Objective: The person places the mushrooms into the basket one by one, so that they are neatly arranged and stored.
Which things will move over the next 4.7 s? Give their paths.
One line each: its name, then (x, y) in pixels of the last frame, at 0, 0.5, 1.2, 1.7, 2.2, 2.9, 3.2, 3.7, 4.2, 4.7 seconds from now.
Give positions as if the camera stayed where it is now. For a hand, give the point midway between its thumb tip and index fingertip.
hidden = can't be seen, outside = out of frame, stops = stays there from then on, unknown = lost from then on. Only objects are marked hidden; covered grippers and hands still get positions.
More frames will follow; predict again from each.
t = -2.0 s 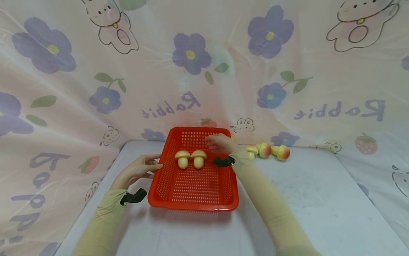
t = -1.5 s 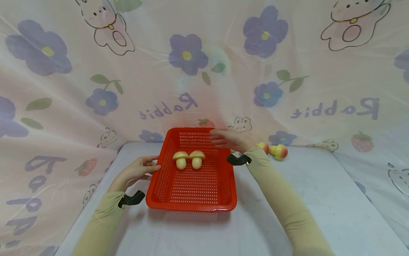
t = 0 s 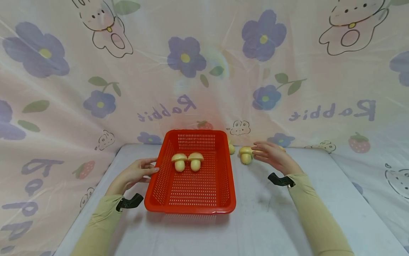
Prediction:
right hand: (258, 145) (272, 150) (289, 160) (293, 156) (292, 152) (287, 151) stops

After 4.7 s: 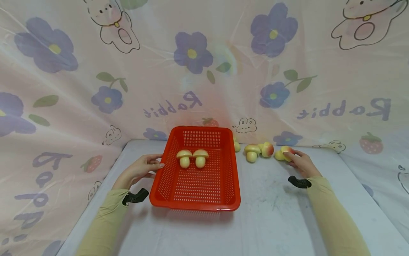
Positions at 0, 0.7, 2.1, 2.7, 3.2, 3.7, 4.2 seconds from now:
yellow toy mushroom with reddish cap: (284, 154) (283, 154) (279, 156) (265, 152) (248, 149) (236, 149) (226, 148)
right hand: (292, 151) (291, 152) (288, 152) (275, 147) (255, 143) (241, 143) (231, 141)

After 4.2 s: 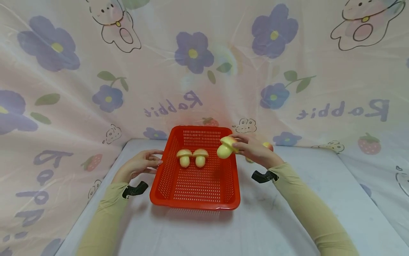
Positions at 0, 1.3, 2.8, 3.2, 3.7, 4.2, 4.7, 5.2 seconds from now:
yellow toy mushroom with reddish cap: (226, 148) (216, 147) (214, 156) (214, 156) (213, 156) stops
right hand: (231, 141) (217, 142) (213, 151) (214, 150) (215, 151) (216, 152) (216, 150) (218, 143)

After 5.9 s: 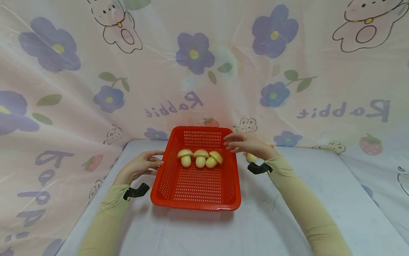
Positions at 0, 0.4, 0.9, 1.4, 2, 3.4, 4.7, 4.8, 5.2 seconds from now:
right hand: (228, 144) (243, 139) (263, 139) (276, 146) (286, 154) (277, 151) (270, 150) stops

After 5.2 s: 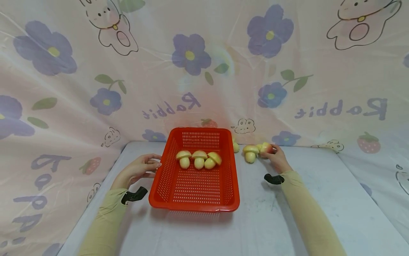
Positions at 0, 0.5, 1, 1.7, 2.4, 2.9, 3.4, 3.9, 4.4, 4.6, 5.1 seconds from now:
yellow toy mushroom with reddish cap: (265, 149) (267, 150) (272, 151) (271, 154) (270, 155) (269, 156) (263, 152) (257, 150) (251, 146) (248, 144) (234, 143)
right hand: (269, 149) (274, 148) (279, 149) (279, 150) (277, 151) (274, 151) (269, 147) (262, 145) (256, 140) (253, 138) (238, 137)

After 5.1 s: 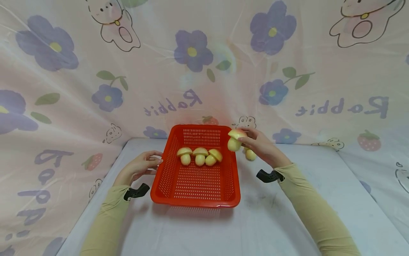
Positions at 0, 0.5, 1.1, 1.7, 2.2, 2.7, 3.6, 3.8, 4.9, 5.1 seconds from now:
yellow toy mushroom with reddish cap: (235, 140) (226, 140) (214, 146) (201, 153) (188, 160) (183, 170) (181, 176) stops
right hand: (239, 134) (230, 133) (216, 140) (205, 146) (190, 155) (182, 164) (182, 171) (181, 171) (184, 160) (187, 153)

